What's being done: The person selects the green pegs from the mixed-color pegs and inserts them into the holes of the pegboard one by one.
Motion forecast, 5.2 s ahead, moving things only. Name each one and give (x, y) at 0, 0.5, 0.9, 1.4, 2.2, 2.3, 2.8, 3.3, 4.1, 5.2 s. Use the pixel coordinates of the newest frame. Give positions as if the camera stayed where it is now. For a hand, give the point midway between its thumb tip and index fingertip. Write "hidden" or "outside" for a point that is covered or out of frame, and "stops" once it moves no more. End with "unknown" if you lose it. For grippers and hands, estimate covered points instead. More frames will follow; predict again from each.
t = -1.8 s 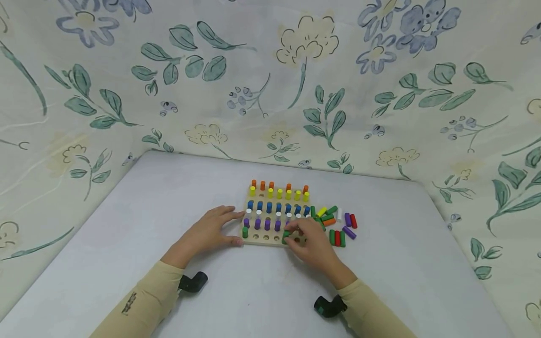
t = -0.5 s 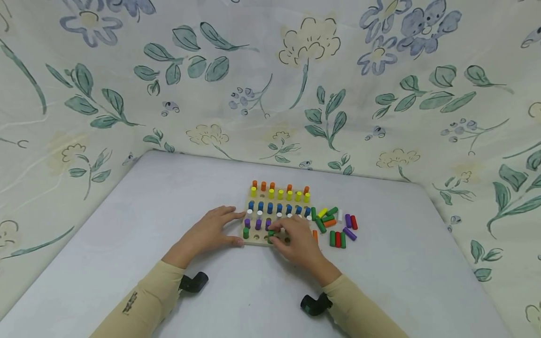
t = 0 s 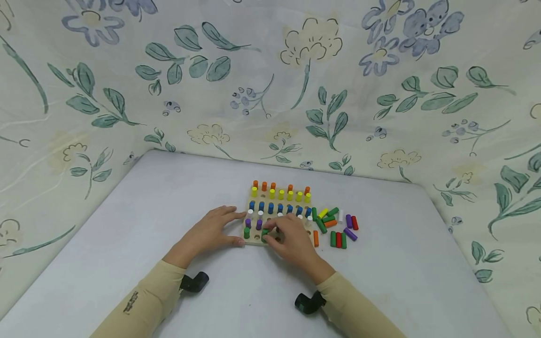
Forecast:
right hand: (250, 231) (245, 230) (243, 231) (243, 231) (249, 231) (251, 231) (257, 233) (262, 233) (272, 233) (287, 234)

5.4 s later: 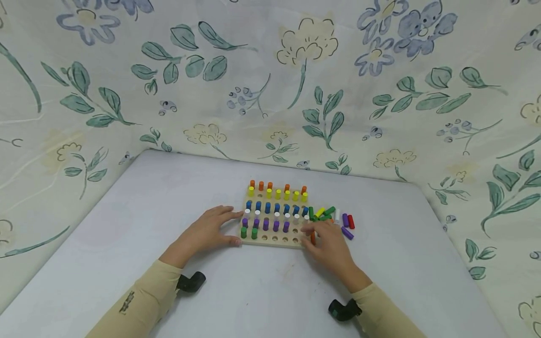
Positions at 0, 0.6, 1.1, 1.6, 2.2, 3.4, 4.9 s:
right hand: (288, 234) (295, 235) (303, 238) (309, 234) (312, 234) (314, 230) (313, 242)

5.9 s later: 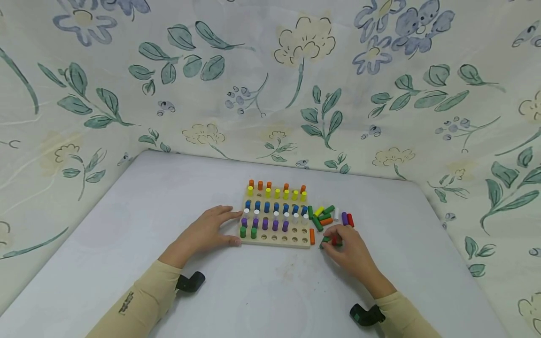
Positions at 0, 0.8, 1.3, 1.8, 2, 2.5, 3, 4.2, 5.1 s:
green wooden peg: (327, 239) (321, 237) (319, 236) (317, 236) (315, 236) (310, 235) (304, 235) (294, 236) (287, 234)
right hand: (309, 240) (303, 238) (301, 237) (299, 237) (298, 236) (293, 236) (286, 236) (277, 236) (271, 235)

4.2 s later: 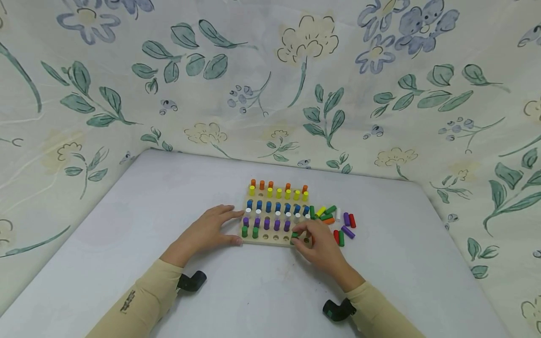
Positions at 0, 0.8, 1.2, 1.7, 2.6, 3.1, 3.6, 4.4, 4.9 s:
green wooden peg: (296, 236) (289, 234) (287, 234) (282, 233) (272, 233) (269, 233) stops
right hand: (279, 235) (272, 234) (270, 234) (265, 233) (257, 232) stops

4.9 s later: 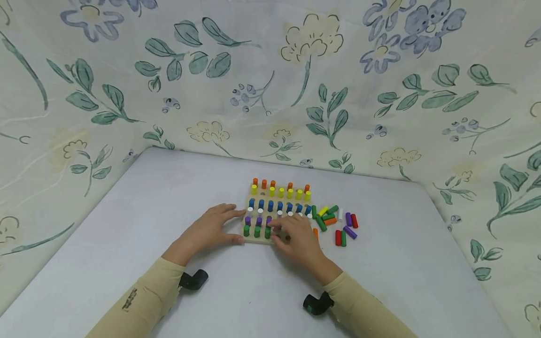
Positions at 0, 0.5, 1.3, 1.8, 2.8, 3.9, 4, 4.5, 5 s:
right hand: (257, 230) (259, 232) (266, 232) (268, 232) (278, 232) (289, 230) (292, 229) (297, 227) (302, 227)

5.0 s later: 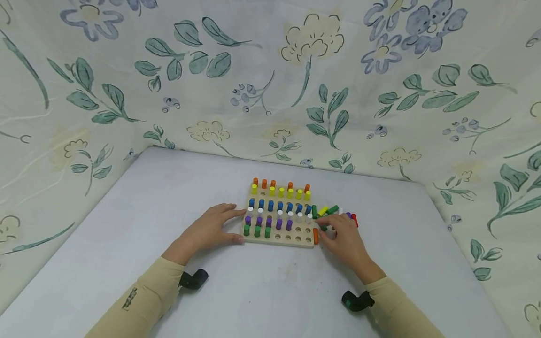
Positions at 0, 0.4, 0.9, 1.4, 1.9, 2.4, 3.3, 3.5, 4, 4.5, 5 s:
right hand: (302, 227) (305, 222) (306, 219) (304, 221) (305, 223) (308, 219) (311, 218) (310, 224) (310, 230) stops

